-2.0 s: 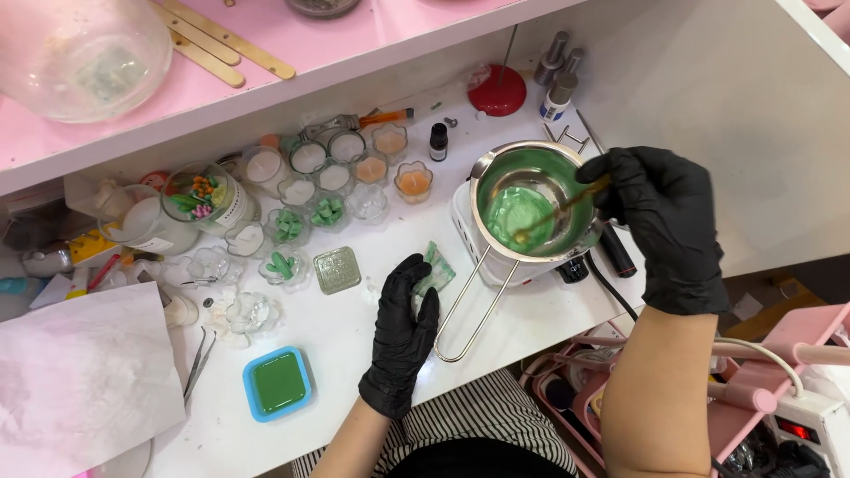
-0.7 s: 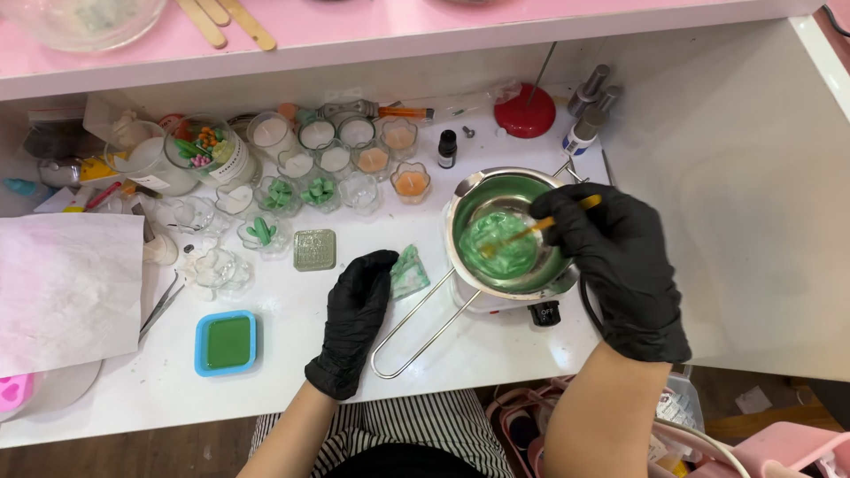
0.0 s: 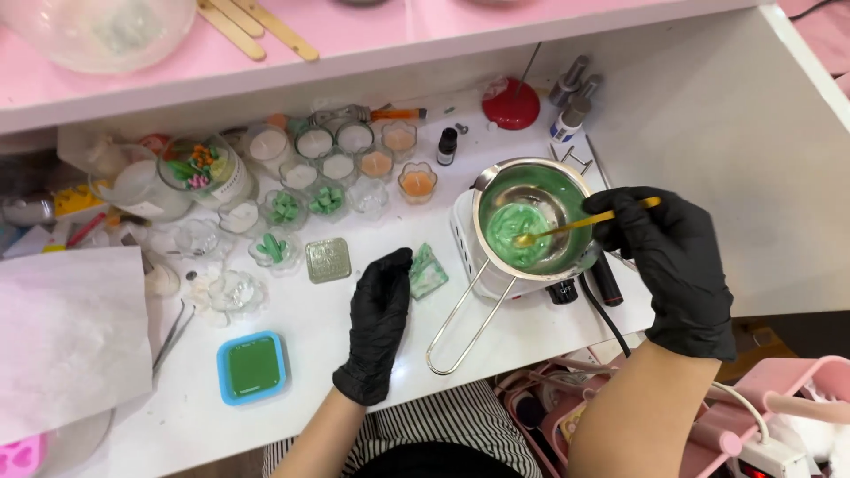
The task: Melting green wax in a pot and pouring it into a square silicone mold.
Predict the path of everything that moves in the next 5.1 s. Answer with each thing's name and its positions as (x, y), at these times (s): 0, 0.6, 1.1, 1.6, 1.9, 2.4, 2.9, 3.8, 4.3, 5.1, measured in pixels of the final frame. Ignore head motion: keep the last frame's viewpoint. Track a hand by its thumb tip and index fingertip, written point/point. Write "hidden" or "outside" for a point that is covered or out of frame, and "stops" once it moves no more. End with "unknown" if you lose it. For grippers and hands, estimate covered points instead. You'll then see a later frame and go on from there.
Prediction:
long gold spoon: (587, 220) (579, 227) (576, 232) (578, 212) (585, 206) (583, 216) (578, 219) (600, 211) (614, 219) (586, 246)
left hand: (407, 281)/(407, 258) (406, 289)/(401, 261) (407, 291)/(402, 264) (407, 291)/(402, 264) (407, 290)/(404, 263) (407, 289)/(405, 265) (410, 290)/(406, 264) (453, 300)/(488, 291) (498, 335)/(516, 320) (490, 341)/(504, 322)
right hand: (623, 198)/(602, 200) (611, 209)/(595, 206) (608, 217)/(589, 213) (614, 207)/(601, 197) (619, 192)/(607, 185) (619, 193)/(604, 195) (616, 193)/(600, 194) (673, 201)/(639, 198) (665, 220)/(645, 210) (637, 236)/(613, 232)

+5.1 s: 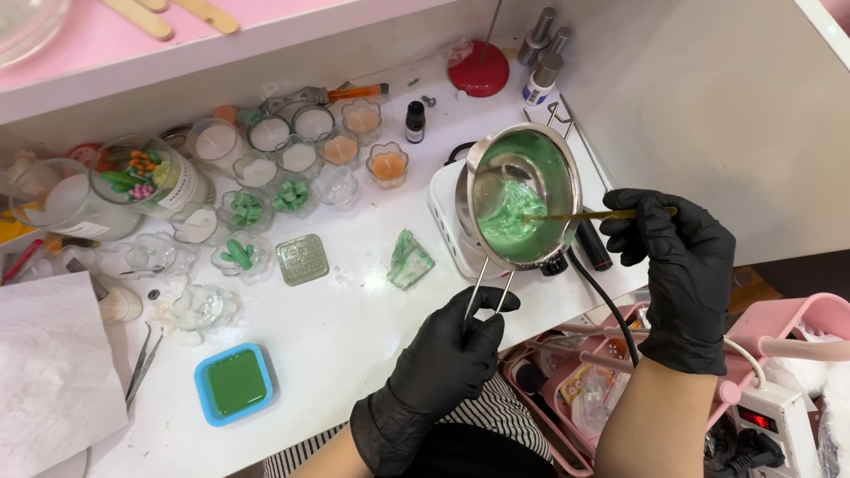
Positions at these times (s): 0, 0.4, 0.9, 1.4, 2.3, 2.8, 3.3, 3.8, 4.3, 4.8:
steel melting pot with wire handle: (521, 197) (463, 222) (318, 307) (206, 375) (151, 411) (148, 416) (193, 395) (170, 406) (174, 400) (200, 390)
long gold spoon: (595, 215) (547, 241) (384, 290) (295, 331) (344, 313) (355, 301) (294, 339) (335, 326) (316, 319) (308, 329)
left hand: (499, 327)/(513, 305) (441, 363)/(458, 339) (322, 458)/(338, 420) outside/(266, 474) outside outside outside outside outside outside
right hand: (651, 199)/(623, 197) (591, 226)/(567, 222) (443, 264)/(423, 258) (327, 310)/(320, 300) (377, 283)/(363, 284) (388, 274)/(375, 276) (322, 314)/(311, 306) (373, 299)/(358, 294) (355, 293)/(344, 289) (338, 297)/(326, 299)

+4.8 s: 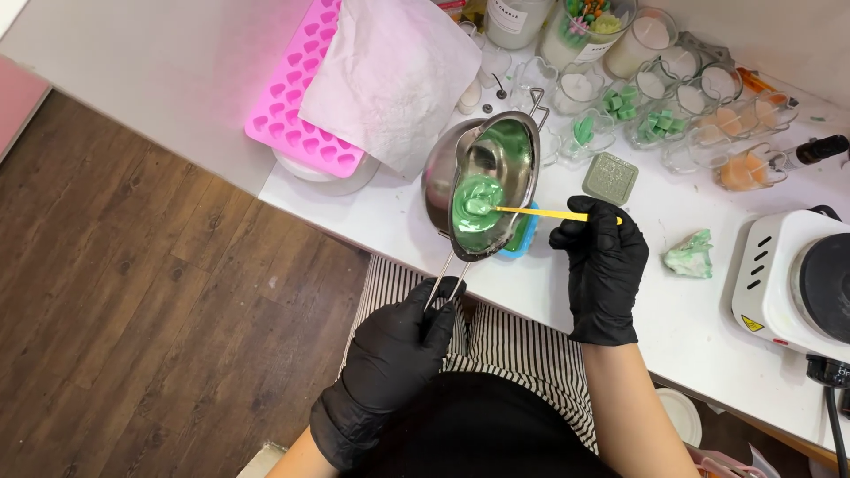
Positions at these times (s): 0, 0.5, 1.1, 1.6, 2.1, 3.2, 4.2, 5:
steel melting pot with wire handle: (485, 185) (451, 166) (477, 181) (464, 177) (458, 173) (460, 173) (447, 169) (466, 177)
long gold spoon: (547, 214) (586, 233) (559, 208) (574, 230) (585, 222) (587, 226) (577, 234) (534, 207)
left hand: (452, 315)/(454, 283) (429, 298)/(433, 268) (444, 313)/(445, 280) (435, 309)/(438, 275) (431, 305)/(434, 272) (432, 301)/(436, 271) (424, 298)/(428, 268) (434, 307)/(436, 273)
right hand: (608, 209)/(586, 204) (652, 238)/(633, 230) (614, 221)/(605, 205) (640, 236)/(618, 224) (653, 230)/(633, 219) (648, 235)/(634, 221) (633, 243)/(620, 230) (596, 209)/(579, 198)

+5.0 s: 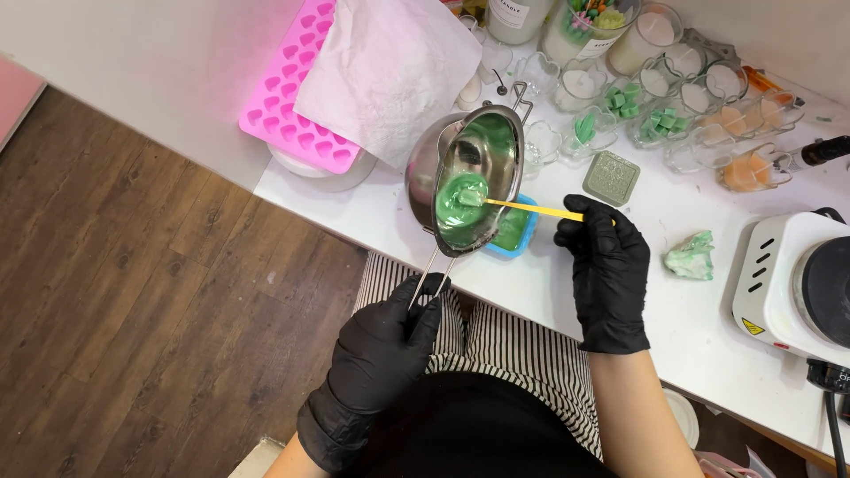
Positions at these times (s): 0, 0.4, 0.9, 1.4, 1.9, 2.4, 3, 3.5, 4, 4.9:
steel melting pot with wire handle: (469, 179) (456, 171) (476, 186) (473, 181) (455, 169) (478, 185) (453, 170) (470, 180) stops
long gold spoon: (538, 210) (578, 234) (562, 204) (549, 219) (579, 230) (548, 212) (582, 236) (558, 206) (556, 223) (547, 205)
right hand: (600, 213)/(584, 202) (638, 241)/(624, 229) (640, 221)/(629, 206) (620, 229)/(604, 217) (644, 240)/(634, 225) (604, 212)/(586, 202) (644, 244)/(627, 233) (616, 216)/(605, 200) (634, 236)/(617, 221) (602, 206)/(583, 196)

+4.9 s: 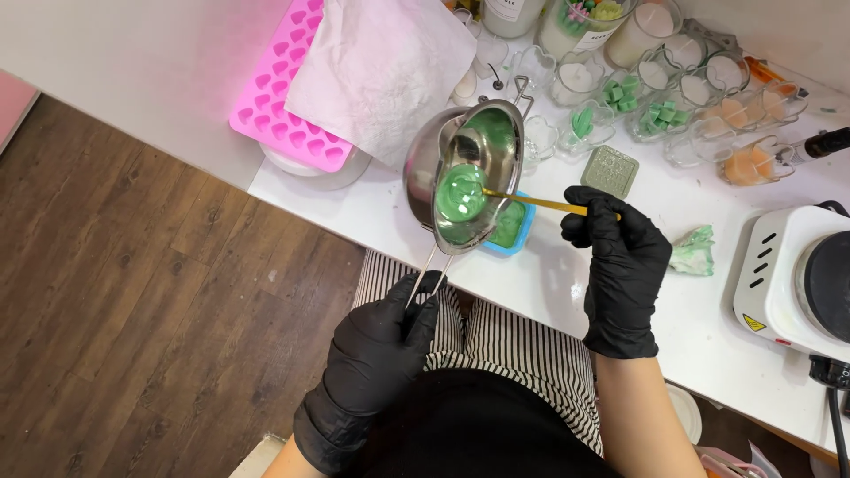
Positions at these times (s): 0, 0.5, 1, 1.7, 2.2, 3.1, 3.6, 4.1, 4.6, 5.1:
steel melting pot with wire handle: (469, 175) (454, 168) (455, 170) (468, 178) (462, 171) (468, 179) (460, 173) (485, 185) (450, 164) (476, 179)
long gold spoon: (545, 203) (563, 225) (577, 214) (552, 220) (591, 228) (562, 224) (582, 220) (550, 211) (582, 231) (563, 205)
left hand: (431, 309)/(432, 273) (421, 305)/(423, 269) (424, 305)/(426, 272) (430, 311)/(432, 271) (426, 305)/(428, 267) (430, 312)/(431, 273) (423, 307)/(424, 272) (440, 314)/(442, 276) (418, 296)/(421, 264) (435, 310)/(436, 271)
right hand: (600, 203)/(581, 193) (642, 231)/(624, 220) (666, 224)/(652, 211) (633, 227)/(612, 217) (662, 237)/(647, 223) (642, 232)/(625, 220) (662, 233)/(644, 222) (611, 214)/(596, 204) (651, 237)/(636, 225) (627, 216)/(613, 201)

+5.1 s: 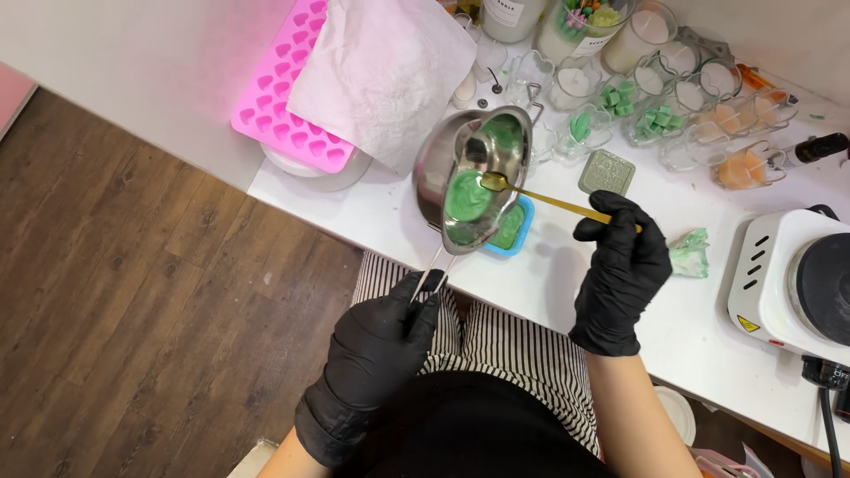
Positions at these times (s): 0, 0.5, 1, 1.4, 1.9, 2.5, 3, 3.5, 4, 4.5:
steel melting pot with wire handle: (475, 178) (472, 174) (452, 164) (475, 175) (459, 165) (470, 167) (459, 165) (454, 164) (469, 170) (459, 160)
long gold spoon: (560, 204) (549, 215) (572, 219) (547, 202) (559, 216) (552, 191) (538, 207) (571, 221) (539, 201) (566, 219)
left hand: (434, 308)/(435, 269) (430, 306)/(432, 266) (419, 297)/(422, 262) (433, 306)/(434, 270) (422, 299)/(425, 261) (429, 300)/(430, 264) (424, 298)/(426, 262) (420, 295)/(420, 261) (427, 302)/(427, 265) (422, 295)/(423, 256)
right hand: (623, 215)/(610, 201) (626, 223)/(610, 212) (648, 228)/(627, 217) (607, 207)/(590, 197) (638, 223)/(619, 210) (616, 201)/(603, 186) (612, 215)/(590, 206) (642, 228)/(632, 217) (593, 202)/(577, 192) (642, 229)/(629, 217)

